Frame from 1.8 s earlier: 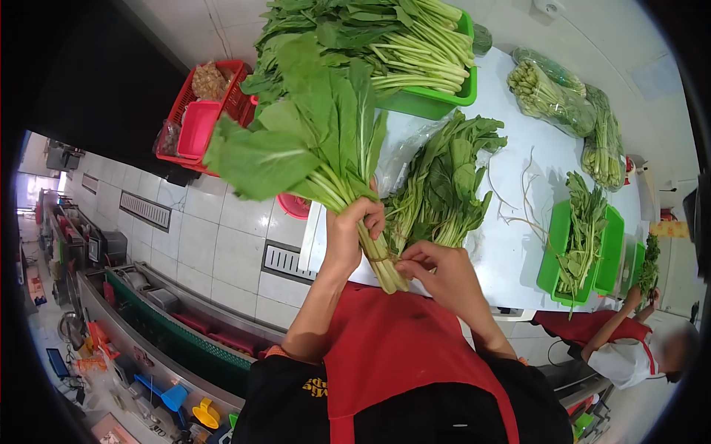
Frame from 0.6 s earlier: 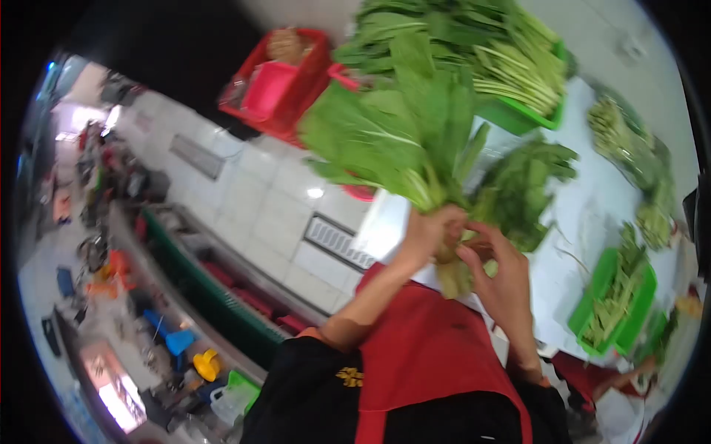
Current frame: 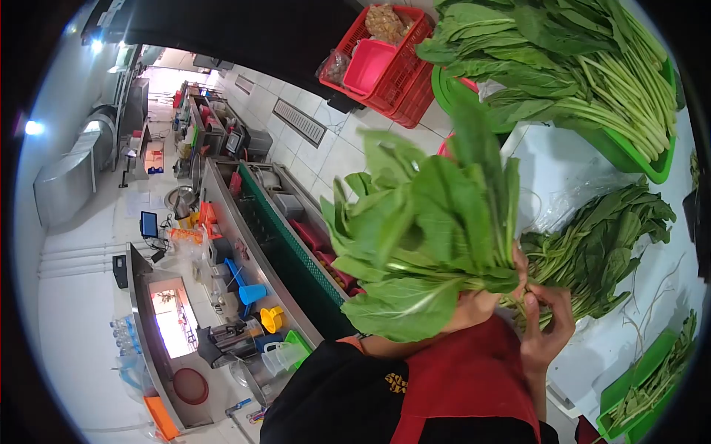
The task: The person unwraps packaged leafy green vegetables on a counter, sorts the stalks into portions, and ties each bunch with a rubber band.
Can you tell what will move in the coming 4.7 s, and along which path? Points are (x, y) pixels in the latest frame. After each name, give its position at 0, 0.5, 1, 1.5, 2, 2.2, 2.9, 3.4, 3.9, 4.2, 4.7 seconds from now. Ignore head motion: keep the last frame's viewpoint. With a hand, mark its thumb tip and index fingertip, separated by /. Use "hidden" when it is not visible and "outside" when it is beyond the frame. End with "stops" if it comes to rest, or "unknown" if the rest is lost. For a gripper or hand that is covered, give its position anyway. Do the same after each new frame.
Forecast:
large bunch of leafy greens: (444, 239) (465, 236) (425, 195) (398, 216) (414, 197) (421, 188) (408, 198) (421, 177) (444, 181) (437, 174) (448, 172)
thin brown tie: hidden hidden (497, 293) (488, 297) (479, 301) (474, 291) (472, 282) (470, 275) (479, 293) (480, 299) (650, 288)
left hand: (523, 268)/(515, 264) (525, 260)/(524, 249) (475, 267)/(478, 244) (466, 291)/(465, 267) (445, 287)/(452, 262) (452, 270)/(460, 251) (472, 240)/(474, 246) (456, 222)/(458, 215) (474, 242)/(486, 224) (475, 232)/(485, 218) (481, 214)/(499, 208)
right hand: (529, 296)/(534, 286) (540, 283)/(542, 277) (525, 294)/(521, 287) (494, 308)/(499, 295) (495, 295)/(490, 289) (487, 300)/(483, 294) (476, 297)/(480, 282) (491, 307)/(488, 305) (501, 297)/(502, 278) (496, 321)/(494, 306) (669, 324)/(678, 312)

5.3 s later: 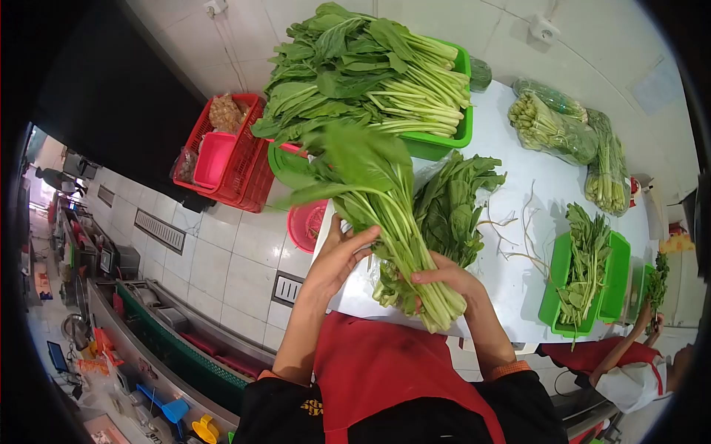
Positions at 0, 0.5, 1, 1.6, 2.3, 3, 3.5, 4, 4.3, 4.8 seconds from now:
large bunch of leafy greens: (383, 211) (382, 214) (365, 222) (345, 252) (365, 28) (349, 49) stops
smaller bunch of leafy greens: (458, 216) (458, 216) (458, 216) (458, 216) (458, 216) (442, 245) (543, 241) (215, 210) (203, 176) (223, 137)
thin brown tie: hidden hidden hidden hidden hidden hidden hidden (240, 237) (223, 214) hidden
left hand: (374, 225)/(354, 202) (342, 217)/(342, 215) (306, 224)/(337, 211) (294, 201)/(311, 201) (251, 105)/(246, 93) (414, 296)/(423, 279) (369, 299)/(371, 286) (226, 201)/(237, 190) (214, 182)/(229, 174) (223, 154)/(233, 151)
right hand: (411, 278)/(395, 254) (409, 294)/(389, 266) (425, 285)/(409, 252) (441, 245)/(410, 213) (435, 43)/(445, 20) (424, 286)/(454, 261) (484, 327)/(522, 279) (239, 248)/(260, 216) (220, 227)/(225, 206) (224, 174)/(231, 164)

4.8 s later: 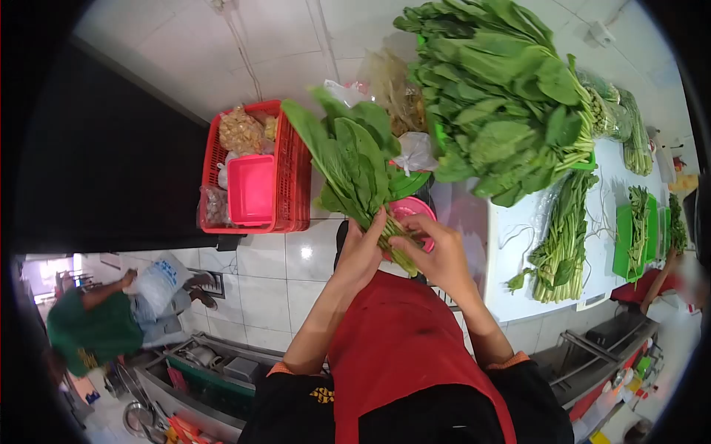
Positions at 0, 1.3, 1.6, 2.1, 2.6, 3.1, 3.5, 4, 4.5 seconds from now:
smaller bunch of leafy greens: (364, 183) (314, 68) (297, 58) (300, 54) (283, 58) (300, 59) (516, 221) (565, 290) (492, 279)
thin brown tie: hidden (289, 124) (297, 135) (296, 139) (286, 201) hidden hidden hidden hidden
left hand: (379, 209)/(380, 198) (322, 110)/(330, 96) (312, 105)/(321, 97) (314, 105)/(318, 86) (303, 104)/(300, 95) (308, 125)/(325, 96) (469, 250)/(479, 205) (504, 259)/(522, 232) (426, 234)/(467, 206)
right hand: (401, 239)/(404, 222) (309, 123)/(315, 116) (337, 141)/(330, 129) (303, 145)/(313, 134) (328, 209)/(328, 206) (603, 272)/(604, 268) (479, 289)/(488, 247) (511, 294)/(533, 278) (512, 300)/(519, 286)

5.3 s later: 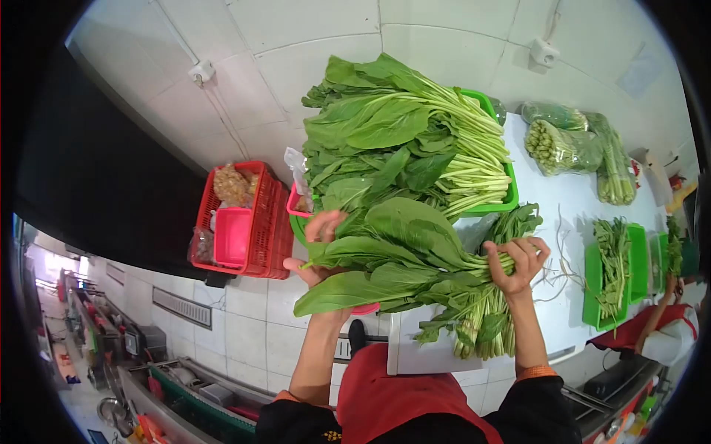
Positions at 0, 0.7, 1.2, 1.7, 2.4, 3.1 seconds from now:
smaller bunch of leafy greens: (405, 261) (467, 197) (468, 198) (470, 220) (427, 256) (418, 51)
left hand: (278, 255)/(324, 209) (359, 166)/(363, 171) (441, 223)/(436, 212) (466, 264)/(458, 254) (427, 286)/(414, 260) (290, 6)/(277, 17)
right hand: (488, 239)/(488, 248) (503, 247)/(494, 241) (498, 252)/(483, 252) (489, 271)/(470, 267) (467, 322)/(465, 283) (467, 69)/(462, 52)

